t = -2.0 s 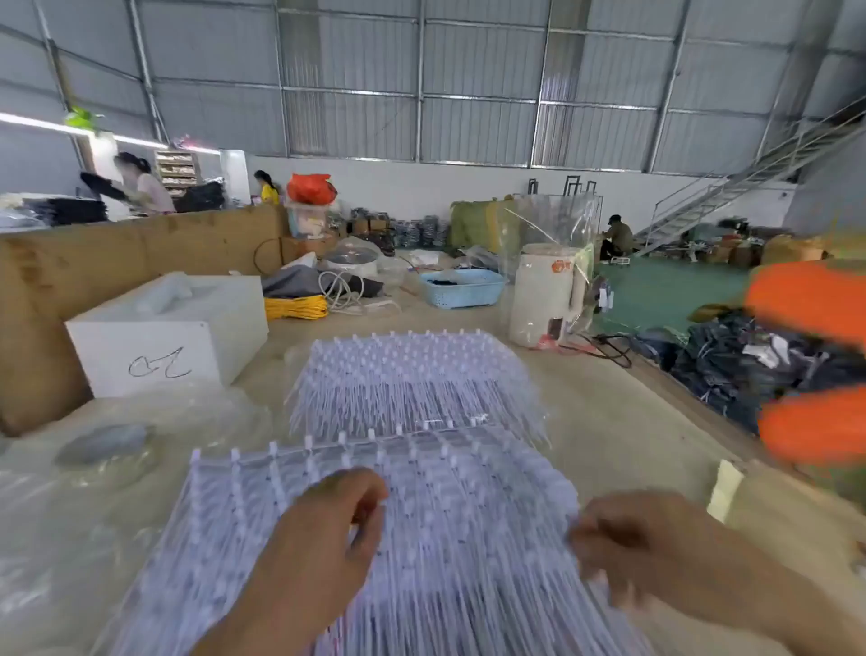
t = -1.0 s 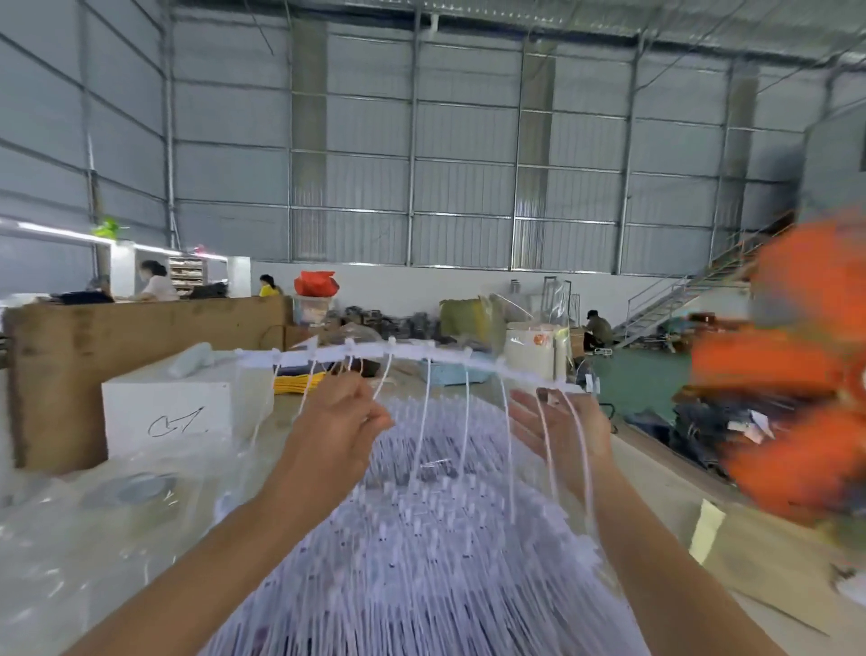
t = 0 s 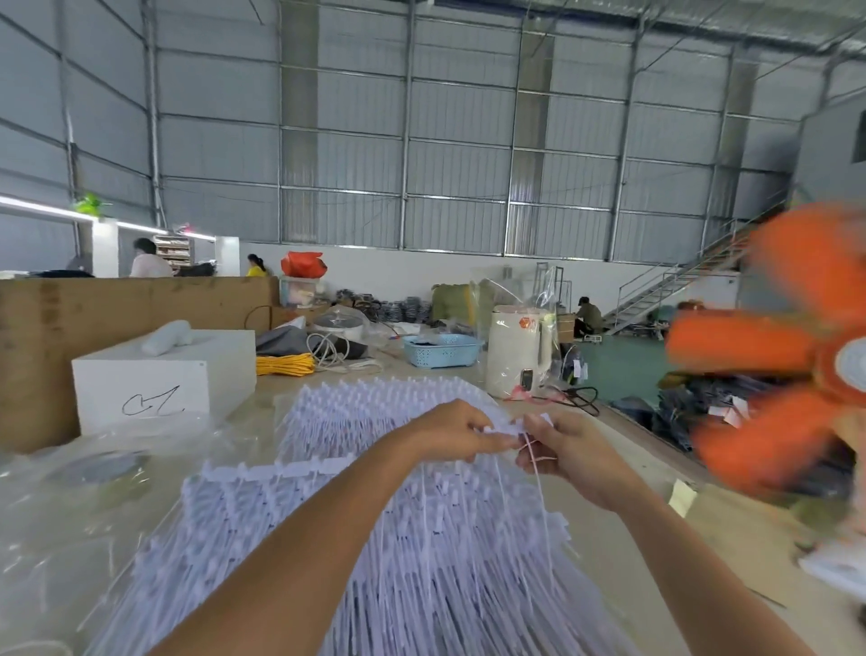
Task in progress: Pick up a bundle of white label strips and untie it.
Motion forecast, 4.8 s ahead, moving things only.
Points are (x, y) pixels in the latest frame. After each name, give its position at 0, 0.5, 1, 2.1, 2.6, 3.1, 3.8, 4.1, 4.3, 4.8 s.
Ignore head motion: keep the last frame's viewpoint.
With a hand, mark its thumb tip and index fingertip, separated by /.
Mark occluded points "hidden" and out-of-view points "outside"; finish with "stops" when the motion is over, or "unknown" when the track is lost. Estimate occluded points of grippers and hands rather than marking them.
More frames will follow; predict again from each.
white label strip with ties: (501, 430) (497, 415) (466, 395) (455, 425) (413, 430) (450, 428) (419, 440) (411, 441) (406, 439) (382, 441)
left hand: (515, 437)/(495, 446) (512, 407)/(497, 426) (461, 400)/(458, 405) (458, 433)/(453, 440) (440, 418)/(456, 427) (441, 451)/(444, 416) (433, 452)/(423, 450) (412, 432)/(412, 442) (410, 436)/(405, 446) (406, 443)/(393, 459)
right hand: (521, 419)/(514, 433) (518, 420)/(506, 423) (510, 368)/(504, 367) (458, 420)/(461, 430) (565, 367)/(555, 374) (446, 400)/(469, 411) (422, 435)/(427, 450) (420, 425)/(419, 436) (421, 427)/(417, 436) (507, 410)/(506, 426)

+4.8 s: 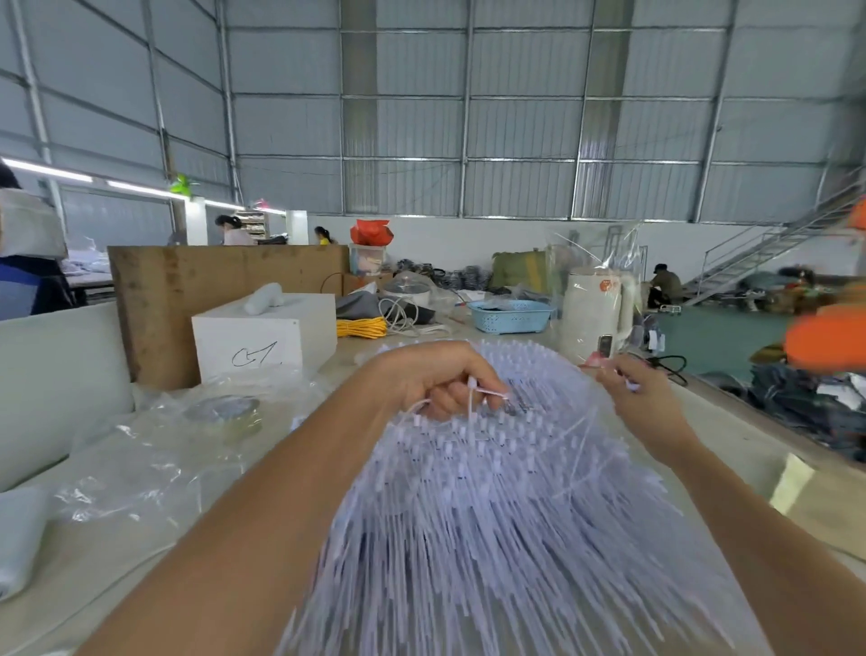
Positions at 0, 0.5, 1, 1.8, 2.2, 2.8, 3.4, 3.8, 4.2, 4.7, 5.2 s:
white label strip with ties: (474, 392) (483, 403) (511, 410) (511, 389) (517, 392) (502, 390) (523, 399) (516, 397) (533, 402) (691, 410) (553, 428)
left hand: (501, 394)/(492, 407) (479, 397)/(503, 417) (502, 424)/(504, 375) (509, 385)/(511, 401) (510, 390)/(502, 401) (505, 380)/(515, 390) (523, 422)/(513, 375) (507, 404)/(510, 395) (513, 409)/(489, 424) (516, 349)/(509, 362) (505, 463)/(480, 400)
right hand: (600, 369)/(598, 385) (600, 303)/(613, 329) (502, 391)/(498, 396) (514, 383)/(516, 392) (514, 394)/(513, 395) (608, 342)/(618, 358) (502, 393)/(509, 401) (514, 393)/(529, 416) (525, 410)/(529, 419) (654, 378)/(671, 380) (543, 432)/(550, 423)

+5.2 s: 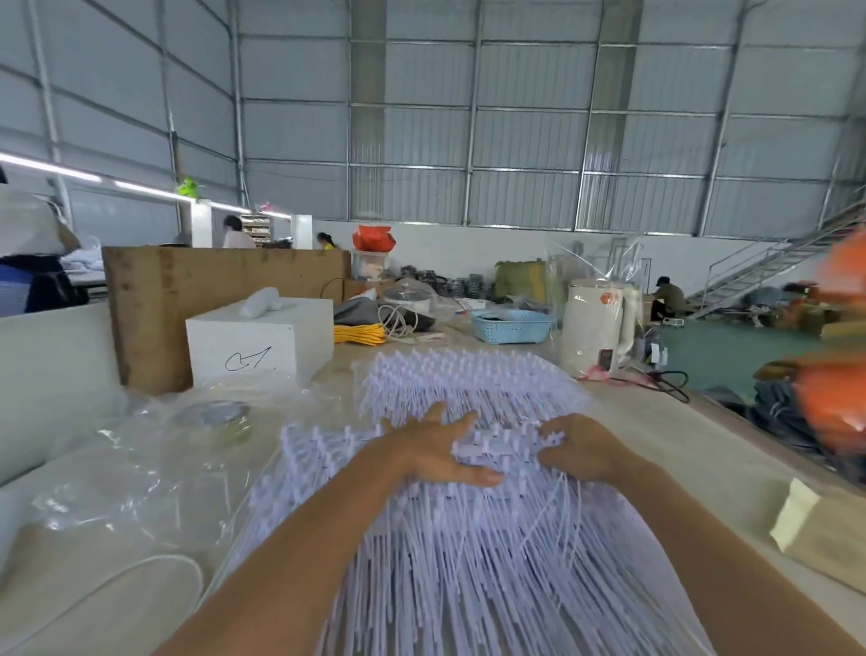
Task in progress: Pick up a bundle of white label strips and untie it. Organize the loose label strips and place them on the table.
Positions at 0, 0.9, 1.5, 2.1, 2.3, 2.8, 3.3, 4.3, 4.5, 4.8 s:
white label strip with ties: (548, 446) (486, 358) (197, 410) (259, 417) (247, 438) stops
white label strip with ties: hidden hidden hidden hidden hidden hidden (444, 393) (525, 435) (518, 434) (511, 430)
clear plastic bag: (162, 467) (162, 467) (162, 467) (171, 435) (174, 437) (183, 445) (193, 457) stops
left hand: (497, 482)/(474, 414) (497, 336)/(513, 357) (203, 435)/(214, 437) (239, 442)/(243, 427) (234, 447)/(230, 426) (221, 463)/(229, 447) (439, 390)/(432, 397) (526, 436)/(506, 460) (511, 420)/(506, 445) (508, 423)/(507, 440)
right hand: (538, 450)/(546, 440) (474, 325)/(485, 326) (250, 468)/(267, 440) (286, 470)/(298, 464) (292, 472)/(307, 457) (276, 475)/(279, 467) (449, 391)/(448, 393) (518, 446)/(526, 451) (512, 434)/(522, 436) (516, 427)/(522, 433)

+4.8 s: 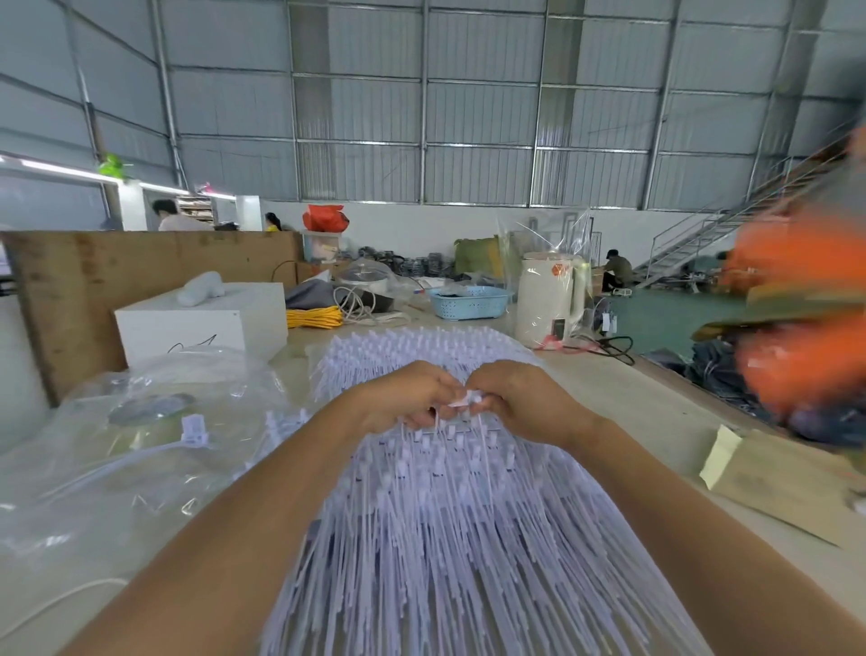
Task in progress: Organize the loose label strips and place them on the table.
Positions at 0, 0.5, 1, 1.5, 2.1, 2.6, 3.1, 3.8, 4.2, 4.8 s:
white label strip with ties: (464, 400) (447, 393) (445, 397) (411, 303) (432, 319) (445, 359) (421, 396) (436, 364) (432, 360) (428, 368)
left hand: (461, 394)/(459, 410) (424, 405)/(455, 392) (448, 417)/(443, 370) (410, 265)/(420, 269) (340, 320)/(354, 306) (455, 359)/(449, 346) (425, 393)/(388, 407) (436, 376)/(443, 310) (455, 370)/(431, 328) (431, 357)/(425, 373)
right hand: (469, 397)/(475, 403) (544, 342)/(546, 333) (429, 397)/(440, 405) (484, 330)/(476, 335) (483, 337)/(475, 346) (448, 343)/(456, 358) (498, 331)/(492, 343) (444, 325)/(462, 338) (443, 343)/(464, 368) (437, 351)/(443, 367)

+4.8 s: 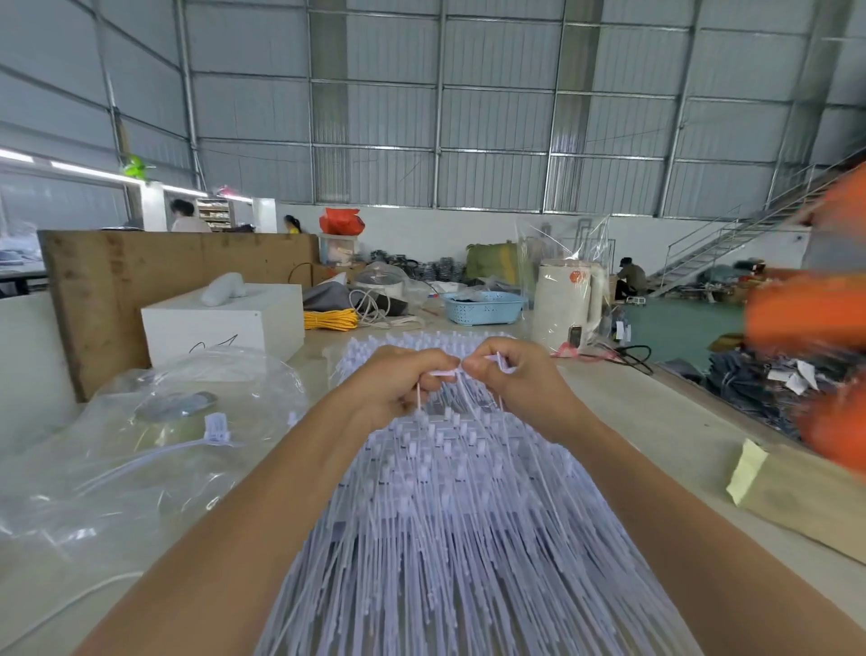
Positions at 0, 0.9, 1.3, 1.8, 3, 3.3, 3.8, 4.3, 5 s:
white label strip with ties: (453, 373) (473, 382) (466, 358) (471, 357) (473, 350) (486, 353) (417, 339) (181, 383) (147, 445)
left hand: (456, 362)/(450, 378) (442, 377)/(464, 379) (453, 360)/(451, 345) (464, 345)/(440, 356) (469, 298)/(485, 367) (512, 384)/(482, 364) (402, 373)/(391, 399) (147, 414)/(162, 405) (257, 400)/(246, 406)
right hand: (463, 357)/(469, 373) (525, 283)/(538, 319) (460, 353)/(476, 369) (467, 350)/(483, 361) (446, 337)/(452, 341) (479, 303)/(495, 316) (400, 319)/(428, 344) (231, 400)/(245, 402) (326, 379)/(340, 361)

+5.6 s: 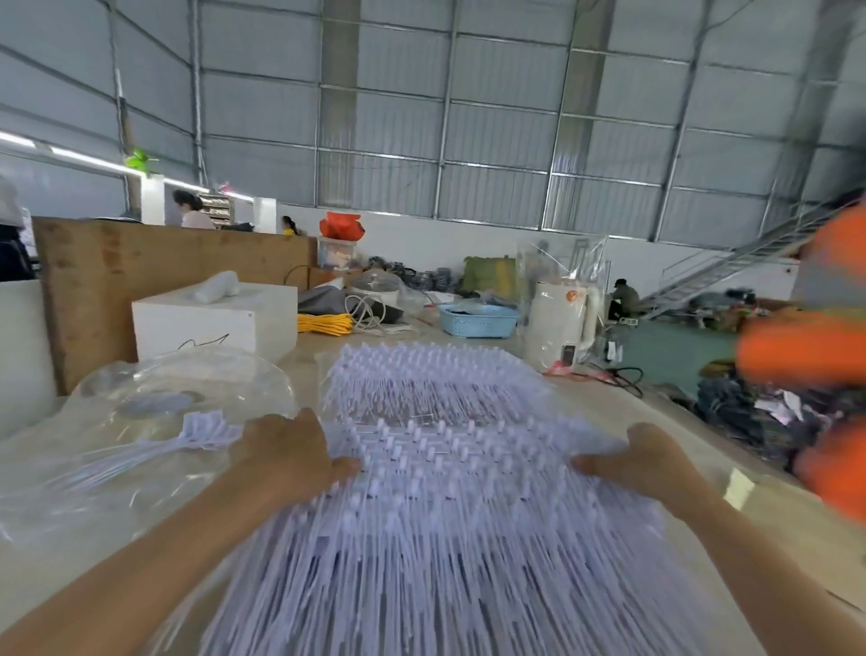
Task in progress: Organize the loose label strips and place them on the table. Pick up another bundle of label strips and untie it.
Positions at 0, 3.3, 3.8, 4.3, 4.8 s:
stack of white label strips: (447, 507) (423, 507) (415, 522) stops
white label strip with ties: hidden (438, 434) (478, 386) (466, 366) (462, 411)
right hand: (569, 464)/(603, 466) (475, 448)/(453, 446) (468, 381)/(432, 357) (516, 348)/(486, 330) (428, 417)/(424, 416)

